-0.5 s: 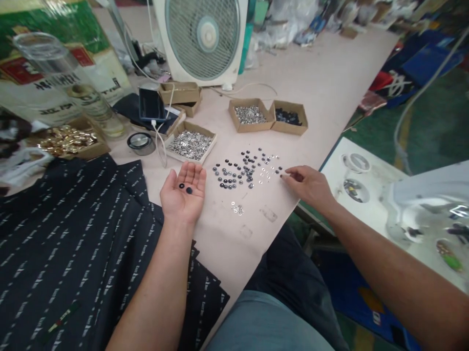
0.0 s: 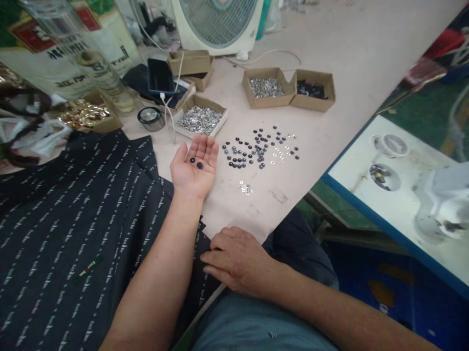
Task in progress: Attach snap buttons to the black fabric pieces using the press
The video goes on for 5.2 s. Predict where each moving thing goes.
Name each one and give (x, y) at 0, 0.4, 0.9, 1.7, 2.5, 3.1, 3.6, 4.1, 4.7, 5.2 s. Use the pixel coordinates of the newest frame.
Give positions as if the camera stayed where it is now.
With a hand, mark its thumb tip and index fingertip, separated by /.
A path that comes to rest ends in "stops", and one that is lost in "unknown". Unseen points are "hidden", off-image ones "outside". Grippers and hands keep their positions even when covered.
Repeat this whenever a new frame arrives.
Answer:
dark round snap cap: (199, 165) (180, 156) (141, 153) (117, 196) (197, 175) (217, 168) (219, 167) (221, 166) (261, 152) (293, 141)
black round snap cap: (193, 160) (170, 152) (127, 148) (101, 193) (187, 168) (210, 163) (213, 161) stops
left hand: (185, 143)/(196, 135) (155, 132)/(167, 118) (100, 121)/(116, 103) (71, 173)/(88, 159) (181, 150)/(193, 140) (209, 149)/(218, 140) (211, 148)/(220, 139) (211, 144)/(223, 137) stops
right hand: (206, 270)/(204, 260) (213, 272)/(211, 264) (217, 275)/(218, 269) outside/(162, 312) (237, 280)/(242, 276) (309, 149)/(303, 154) (292, 145)/(291, 150) (293, 139)/(293, 145) (223, 167)/(222, 167) (296, 140)/(293, 147)

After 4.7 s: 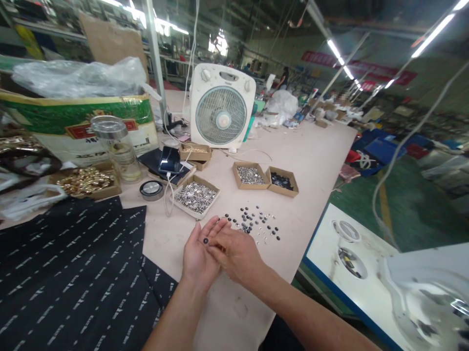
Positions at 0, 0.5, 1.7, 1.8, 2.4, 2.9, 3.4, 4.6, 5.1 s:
dark round snap cap: (245, 236) (271, 228) hidden hidden hidden hidden hidden hidden hidden
right hand: (210, 249)/(209, 250) (273, 228)/(272, 232) (274, 231)/(269, 229) (272, 231)/(266, 232) (268, 232)/(267, 233) (247, 234)/(243, 233) (229, 233)/(225, 235) (264, 223)/(266, 227) (278, 183)/(278, 181)

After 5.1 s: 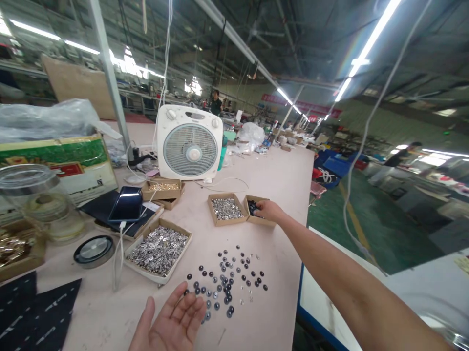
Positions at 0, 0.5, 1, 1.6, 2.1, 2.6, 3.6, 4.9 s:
handful of black snap caps: hidden hidden (222, 248) (167, 336) (170, 329) (172, 323) (174, 327) (174, 327)
right hand: (255, 213)/(255, 210) (253, 212)/(251, 213) (220, 254)/(218, 252) (166, 330)/(154, 334) (171, 337)/(173, 341) (192, 314)/(184, 322) (242, 285)/(241, 285) (247, 302)/(242, 304)

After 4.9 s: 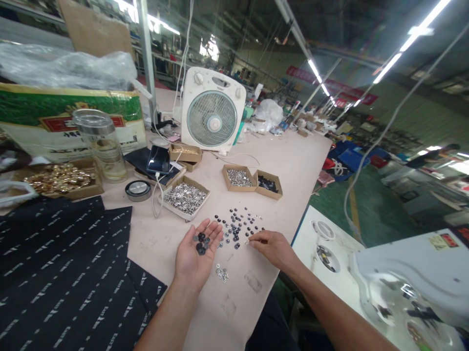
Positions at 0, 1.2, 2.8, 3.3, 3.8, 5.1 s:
handful of black snap caps: (202, 244) (203, 244) hidden hidden (192, 241) (201, 243)
right hand: (252, 241)/(249, 243) (214, 247)/(207, 244) unknown

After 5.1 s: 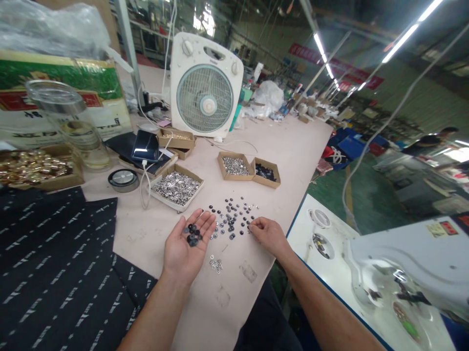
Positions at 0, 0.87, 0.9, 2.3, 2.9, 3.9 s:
right hand: (251, 226)/(251, 229) (252, 230)/(249, 230) (252, 230)/(249, 230) (265, 207)/(264, 206) (256, 204)/(254, 202) (260, 205)/(258, 203)

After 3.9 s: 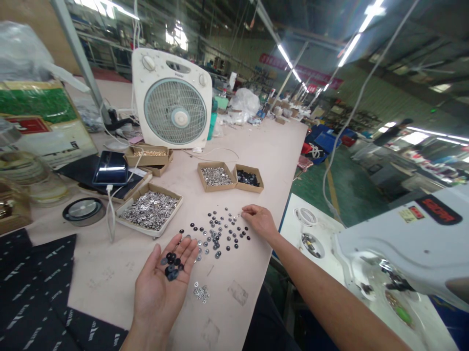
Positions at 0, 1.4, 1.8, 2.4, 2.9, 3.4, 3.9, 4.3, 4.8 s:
right hand: (244, 214)/(242, 211) (243, 216)/(245, 217) (244, 213)/(242, 214) (242, 209)/(241, 211) (237, 214)/(237, 218) (240, 204)/(238, 206) (172, 278)/(171, 269) (170, 267)/(164, 272) (179, 263)/(178, 269)

